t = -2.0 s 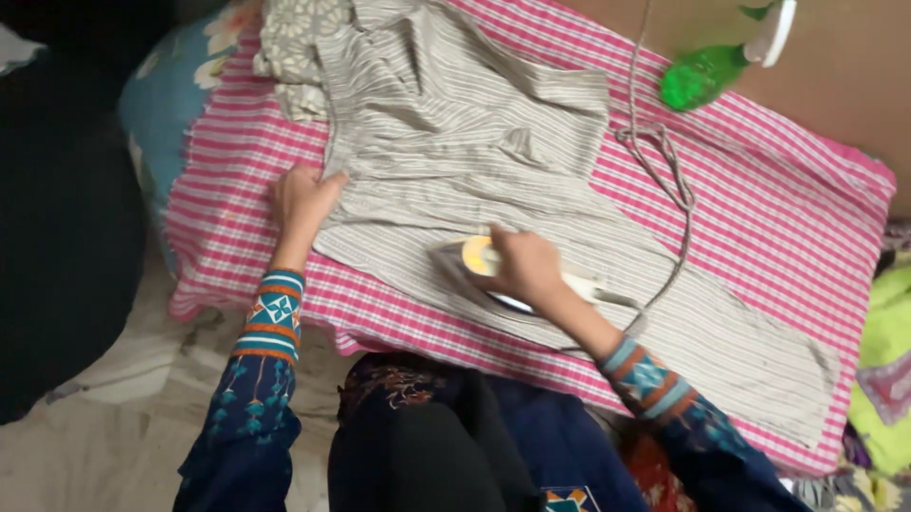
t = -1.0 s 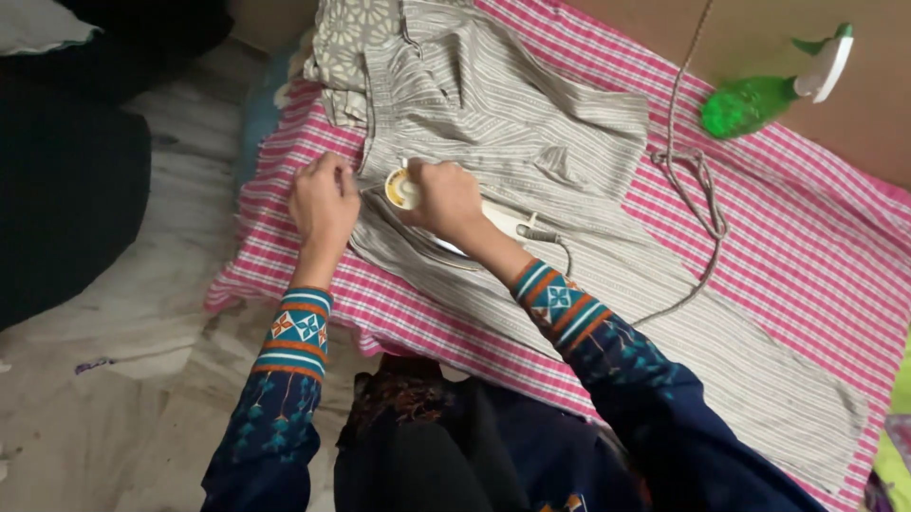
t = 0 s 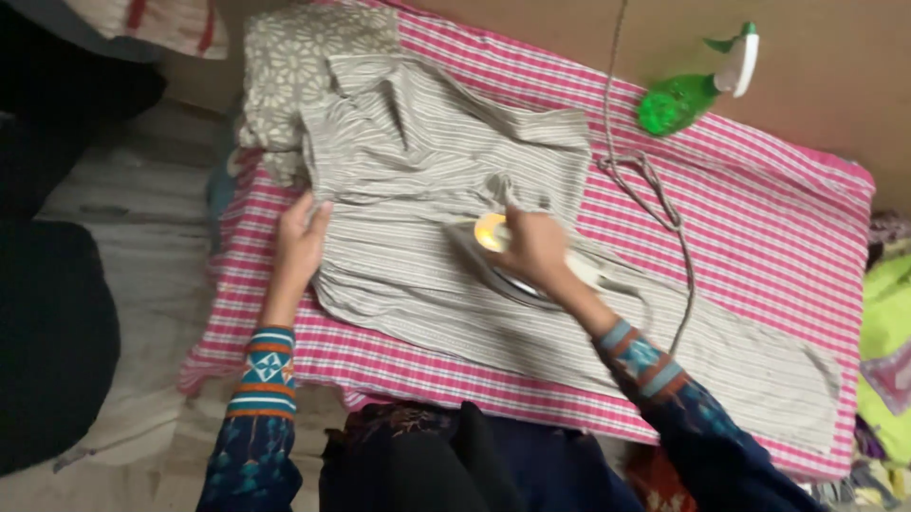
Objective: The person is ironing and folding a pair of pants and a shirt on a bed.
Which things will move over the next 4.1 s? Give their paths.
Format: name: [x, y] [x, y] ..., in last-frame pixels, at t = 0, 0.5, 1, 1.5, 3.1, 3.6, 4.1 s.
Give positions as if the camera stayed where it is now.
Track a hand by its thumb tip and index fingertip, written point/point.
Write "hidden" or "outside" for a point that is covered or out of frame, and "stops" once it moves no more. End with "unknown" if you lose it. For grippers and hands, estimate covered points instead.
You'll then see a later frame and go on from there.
white clothes iron: [522, 266] [456, 235] [654, 362] [729, 405] [824, 318] [809, 269] [811, 272]
grey striped pants: [463, 235] [499, 230] [474, 250] [486, 260] hidden [434, 292] [449, 283]
left hand: [329, 203]/[333, 189] [308, 206]/[307, 201] [332, 206]/[311, 199] [333, 201]/[316, 189] unknown
right hand: [483, 251]/[506, 224] [423, 218]/[439, 188] [650, 335]/[682, 319] [730, 378]/[756, 365] [874, 326]/[900, 305] [867, 289]/[901, 274] [857, 303]/[901, 301]

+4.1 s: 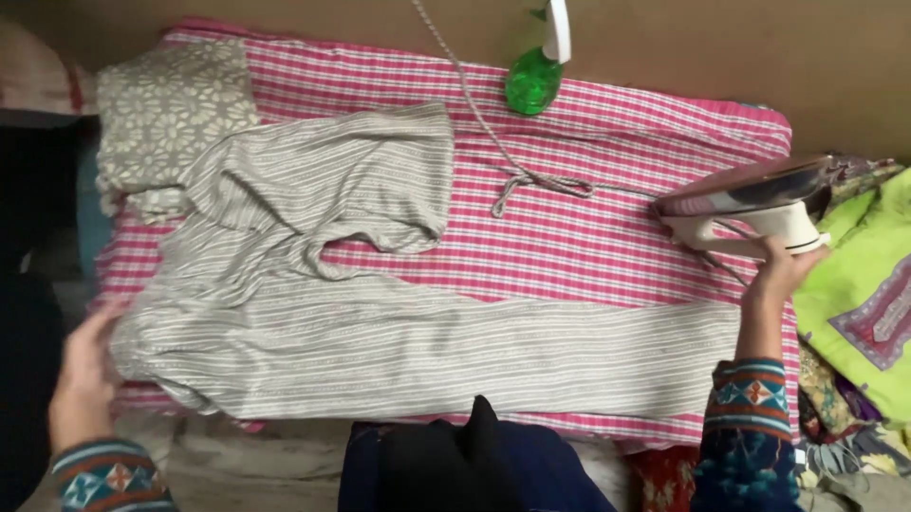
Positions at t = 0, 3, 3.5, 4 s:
white clothes iron: [743, 210] [787, 225] stops
grey striped pants: [363, 306] outside outside [354, 273]
right hand: [770, 243]/[815, 231] [394, 267]/[402, 235] [527, 333]/[521, 318] [800, 432]/[797, 427]

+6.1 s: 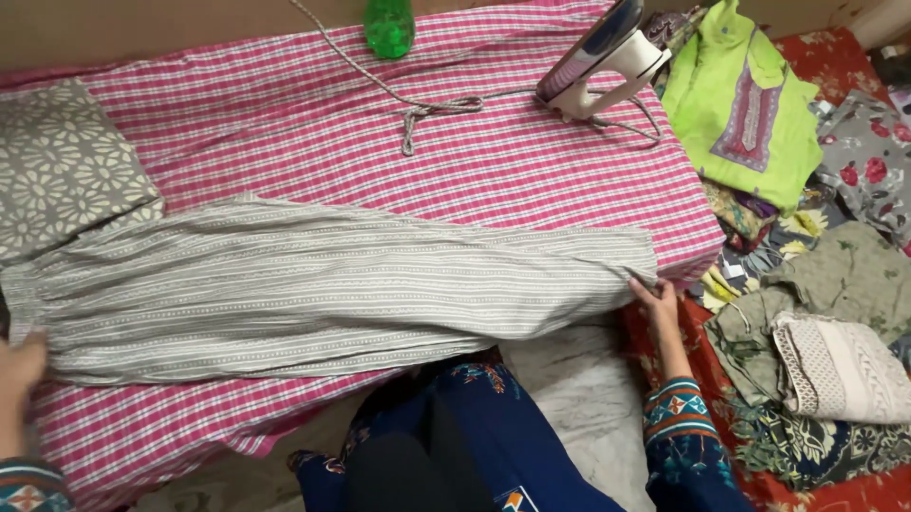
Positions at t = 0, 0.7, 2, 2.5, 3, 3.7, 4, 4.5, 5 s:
grey striped pants: [327, 292] [335, 284] [367, 267] [375, 274] [290, 270] [286, 251] [272, 264] [245, 277] [376, 245]
left hand: [43, 318]/[18, 323] [262, 225]/[275, 203] [267, 191]/[247, 153] [139, 342]/[62, 353] [103, 340]/[107, 329] [164, 226]/[146, 245] [79, 251]/[66, 244] [122, 315]/[42, 339] [224, 264]/[233, 254]
right hand: [634, 279]/[650, 276] [644, 258]/[649, 252] [676, 208]/[682, 199] [654, 267]/[670, 273] [247, 219]/[249, 204] [417, 235]/[413, 239] [440, 251]/[438, 254] [378, 264]/[395, 243] [535, 215]/[521, 212]

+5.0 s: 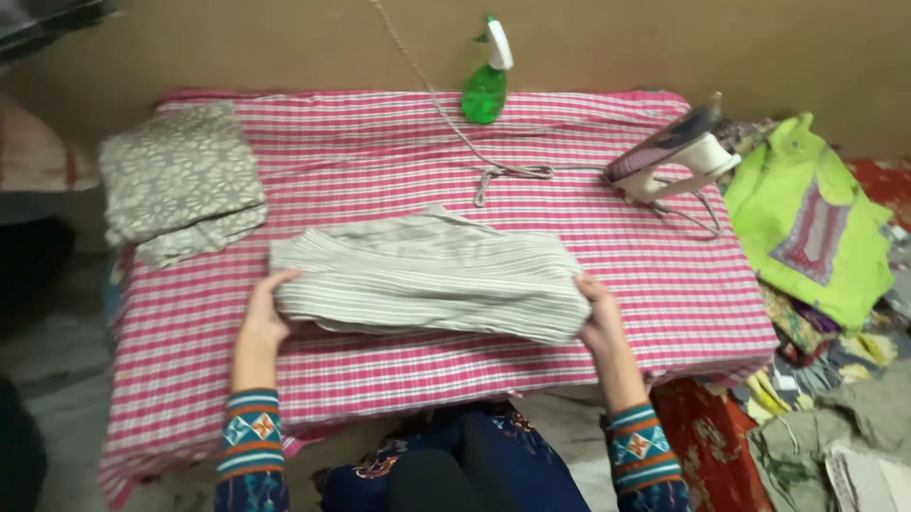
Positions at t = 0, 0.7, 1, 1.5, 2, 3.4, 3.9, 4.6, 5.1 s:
grey striped pants: [430, 277] [795, 294] [866, 225] [800, 215] stops
grey floral-patterned shirt: [182, 182] [182, 182] hidden hidden hidden [402, 226] [497, 249] [479, 270] [481, 267]
left hand: [293, 270]/[301, 263] [708, 260]/[706, 246] [776, 193]/[772, 178] [695, 239]/[673, 245] [549, 259]/[548, 267] [389, 171]/[375, 191] [437, 192]/[431, 190] [343, 221]/[333, 214] [357, 226]/[360, 215]
right hand: [578, 276]/[565, 272] outside outside [809, 304]/[800, 297] [789, 289]/[781, 285] [524, 309]/[517, 295] [614, 250]/[606, 233] [636, 255]/[645, 244] [474, 309]/[485, 263]

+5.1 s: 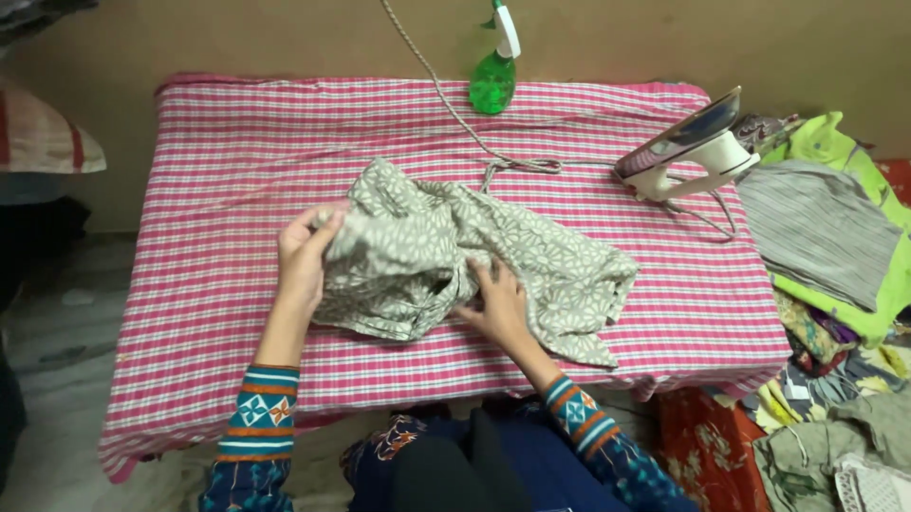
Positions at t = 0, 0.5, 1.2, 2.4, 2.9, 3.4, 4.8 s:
grey floral-patterned shirt: [470, 263] [463, 243] [436, 258] [330, 281] [361, 281] [393, 281] [429, 255]
left hand: [339, 215]/[344, 204] [311, 229]/[301, 249] [270, 299]/[286, 289] unknown
right hand: [459, 306]/[473, 260] [650, 192]/[626, 190] [438, 289]/[450, 260] [663, 278]/[662, 255] unknown

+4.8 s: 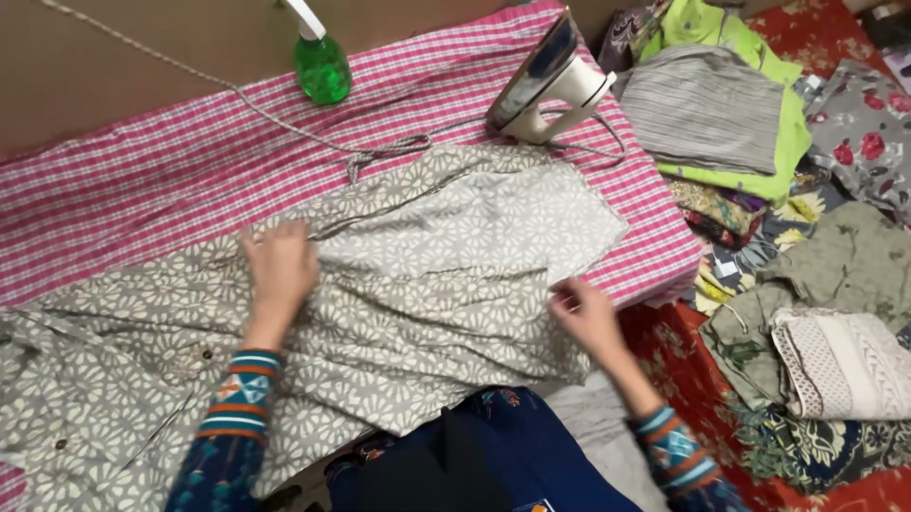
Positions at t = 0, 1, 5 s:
grey floral-patterned shirt: [313, 320] [346, 288] hidden
left hand: [318, 245]/[308, 235] [510, 185]/[511, 169] unknown
right hand: [561, 298]/[561, 288] [545, 243]/[543, 238] unknown

